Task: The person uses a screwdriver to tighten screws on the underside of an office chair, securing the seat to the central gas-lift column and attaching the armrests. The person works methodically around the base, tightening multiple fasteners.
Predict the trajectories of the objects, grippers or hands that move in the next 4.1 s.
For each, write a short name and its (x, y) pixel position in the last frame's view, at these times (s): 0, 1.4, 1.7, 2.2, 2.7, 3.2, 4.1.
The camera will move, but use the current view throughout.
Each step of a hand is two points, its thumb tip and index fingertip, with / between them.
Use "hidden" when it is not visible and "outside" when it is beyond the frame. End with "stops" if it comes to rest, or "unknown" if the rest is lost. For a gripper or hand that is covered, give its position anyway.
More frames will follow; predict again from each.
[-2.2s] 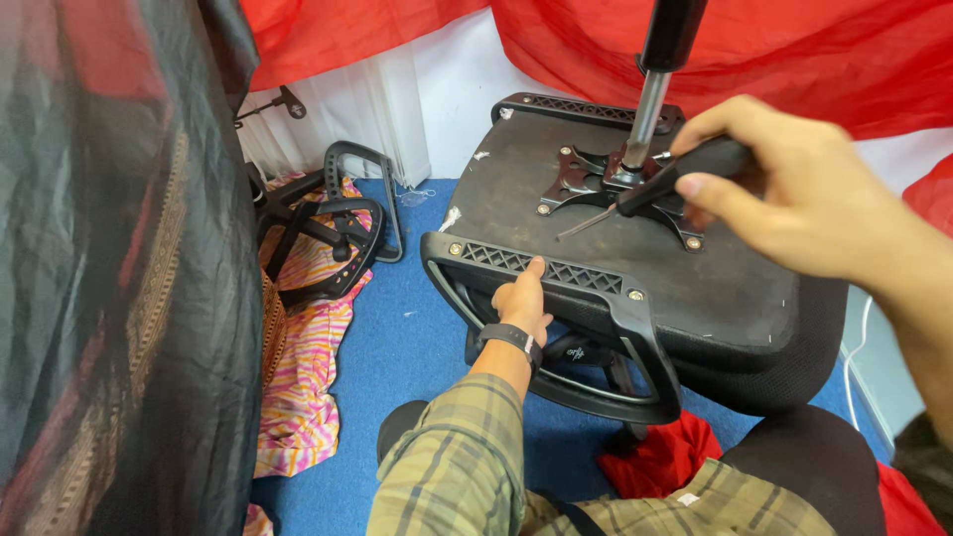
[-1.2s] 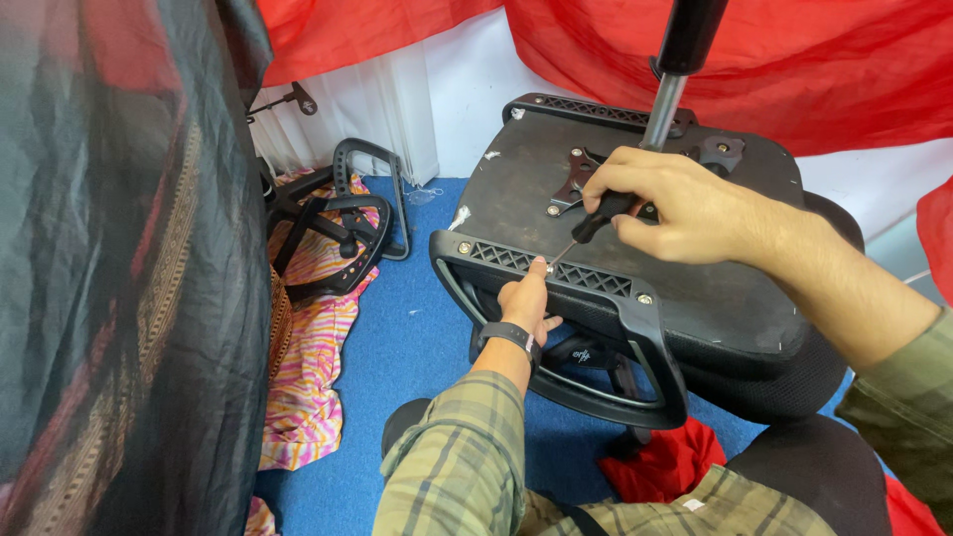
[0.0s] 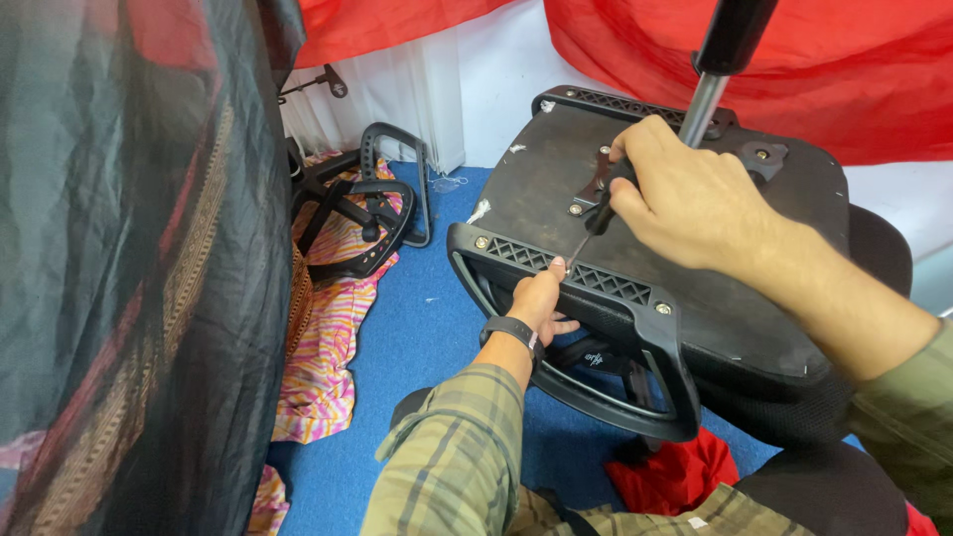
left hand: (561, 260)/(572, 270) (568, 267)/(576, 275) (569, 267)/(579, 274) (572, 272)/(581, 281) (577, 276)/(565, 281) (577, 280)/(572, 280) (587, 278)/(579, 285)
right hand: (607, 185)/(618, 157) (597, 182)/(609, 149) (596, 185)/(613, 157) (587, 203)/(606, 169) (591, 189)/(613, 160) (609, 184)/(625, 159) (604, 177)/(617, 150)

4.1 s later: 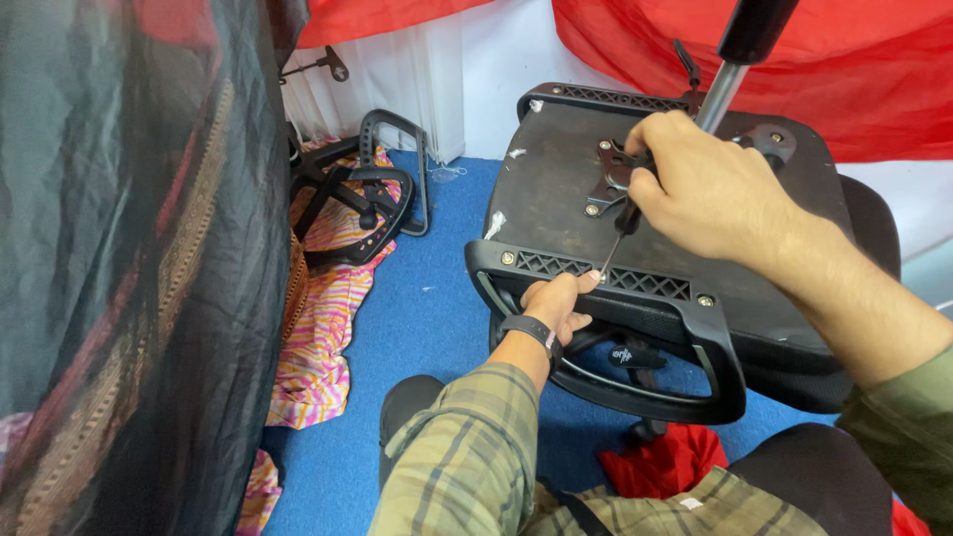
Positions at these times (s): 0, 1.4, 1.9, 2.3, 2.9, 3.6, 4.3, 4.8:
right hand: (623, 171)/(635, 144) (630, 180)/(651, 149) (620, 192)/(646, 166) (629, 187)/(650, 161) (619, 189)/(647, 170) (628, 176)/(643, 162) (622, 193)/(647, 172) (623, 189)/(652, 169)

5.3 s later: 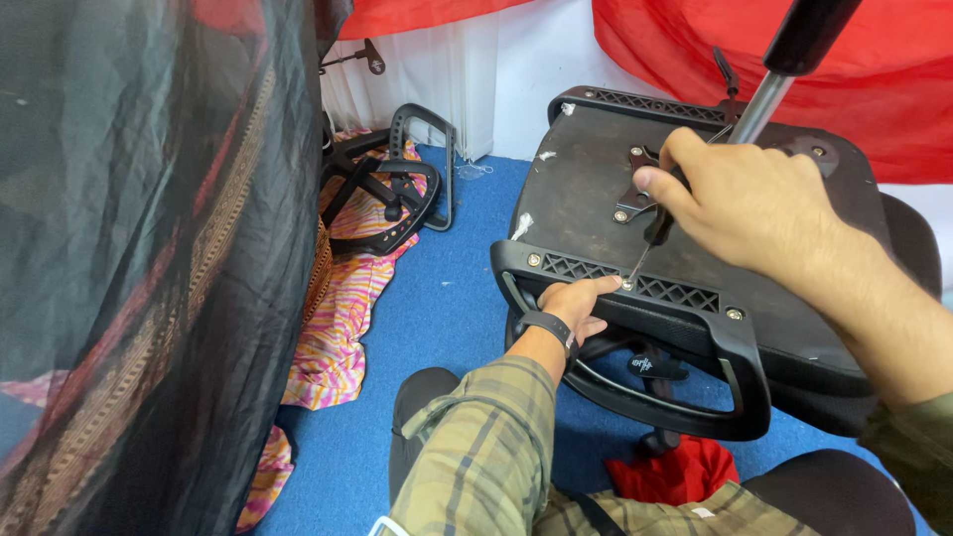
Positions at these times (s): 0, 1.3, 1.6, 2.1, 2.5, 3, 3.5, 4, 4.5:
black-handled screwdriver: (658, 228) (614, 203) (582, 209) (574, 210) (571, 211) (556, 210) (563, 200) (563, 198) (555, 203)
left hand: (615, 279)/(600, 288) (528, 249)/(545, 270) (531, 250)/(547, 273) (529, 252)/(548, 275) (530, 252)/(549, 276) (530, 251)/(549, 276) (532, 250)/(552, 275) (531, 247)/(549, 272) (540, 252)/(551, 271)
right hand: (656, 188)/(684, 170) (633, 190)/(633, 156) (603, 201)/(596, 166) (590, 195)/(589, 164) (579, 191)/(583, 162) (565, 194)/(556, 158) (558, 172)/(576, 145) (562, 177)/(571, 155) (562, 190)/(555, 162)

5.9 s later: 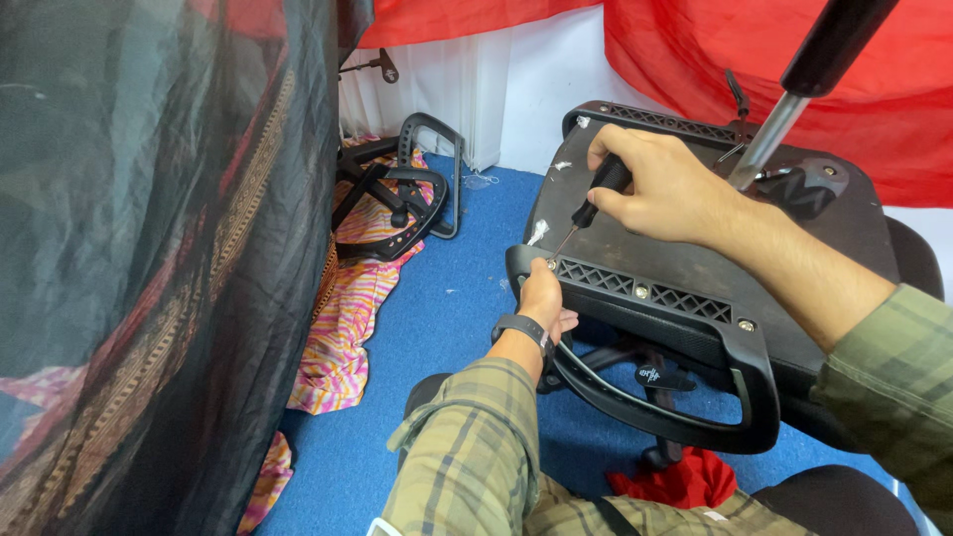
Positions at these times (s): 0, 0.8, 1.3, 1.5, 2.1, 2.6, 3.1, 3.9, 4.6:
black-handled screwdriver: (587, 211) (586, 211) (576, 213) (572, 212) (566, 212) (650, 204) (724, 232) (773, 256) (758, 248)
left hand: (539, 258)/(557, 281) (541, 257)/(557, 280) (541, 259)/(558, 281) (540, 259)/(559, 282) (540, 260)/(559, 282) (534, 244)/(539, 262) (646, 274)/(616, 291) (650, 279)/(598, 292) (669, 281)/(625, 300)
right hand: (595, 199)/(601, 164) (578, 193)/(604, 171) (590, 193)/(585, 169) (573, 196)/(572, 172) (558, 193)/(574, 169) (664, 189)/(682, 172) (751, 216)/(764, 200) (801, 234)/(816, 220) (774, 221)/(800, 212)

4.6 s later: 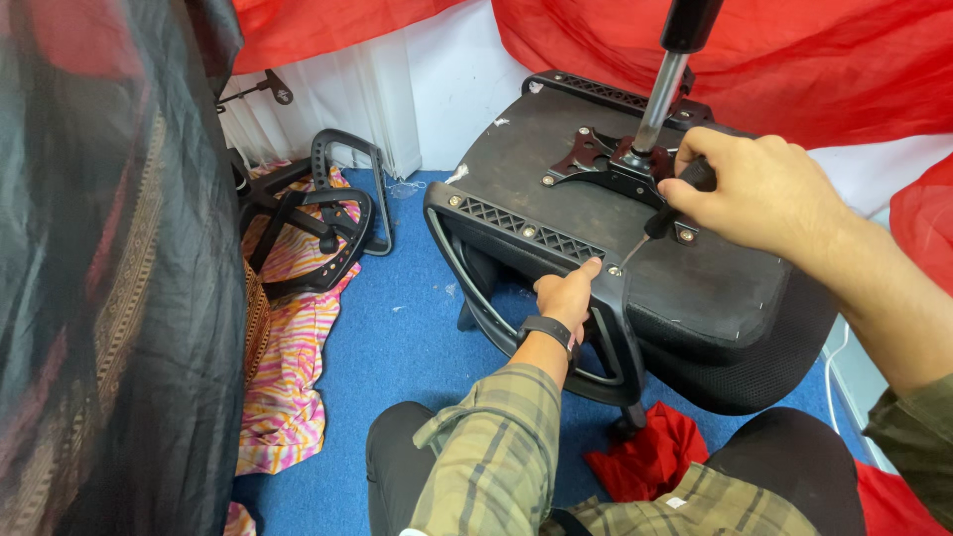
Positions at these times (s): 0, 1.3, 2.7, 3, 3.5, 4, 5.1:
black-handled screwdriver: (663, 219) (654, 216) (666, 220) (711, 223) (735, 223) (754, 199) (673, 202)
left hand: (596, 260)/(562, 285) (593, 261)/(558, 282) (598, 264)/(559, 285) (621, 273)/(564, 290) (629, 292)/(573, 296) (579, 300)/(570, 296) (589, 275)/(580, 244)
right hand: (671, 191)/(694, 177) (662, 199)/(681, 171) (682, 195)/(710, 185) (758, 204)/(760, 219) (789, 206)/(785, 210) (784, 181)/(796, 172) (709, 187)/(696, 159)

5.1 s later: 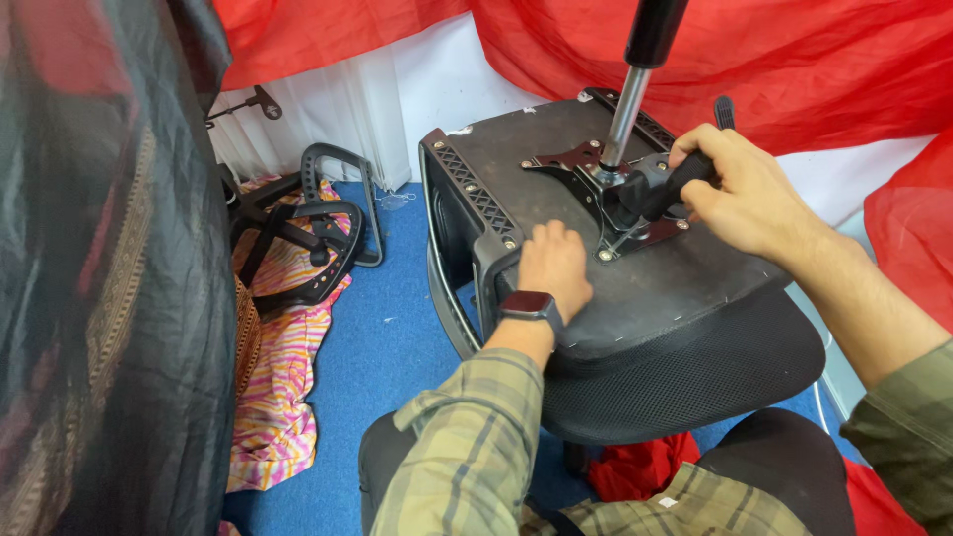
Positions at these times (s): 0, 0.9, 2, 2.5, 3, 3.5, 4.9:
left hand: (579, 277)/(569, 247) (624, 294)/(596, 254) (621, 299)/(602, 258) stops
right hand: (692, 189)/(679, 162) (643, 184)/(664, 160) (645, 192)/(647, 158) (640, 194)/(645, 154) (650, 181)/(669, 158) (652, 191)/(661, 154) (646, 177)/(664, 154)

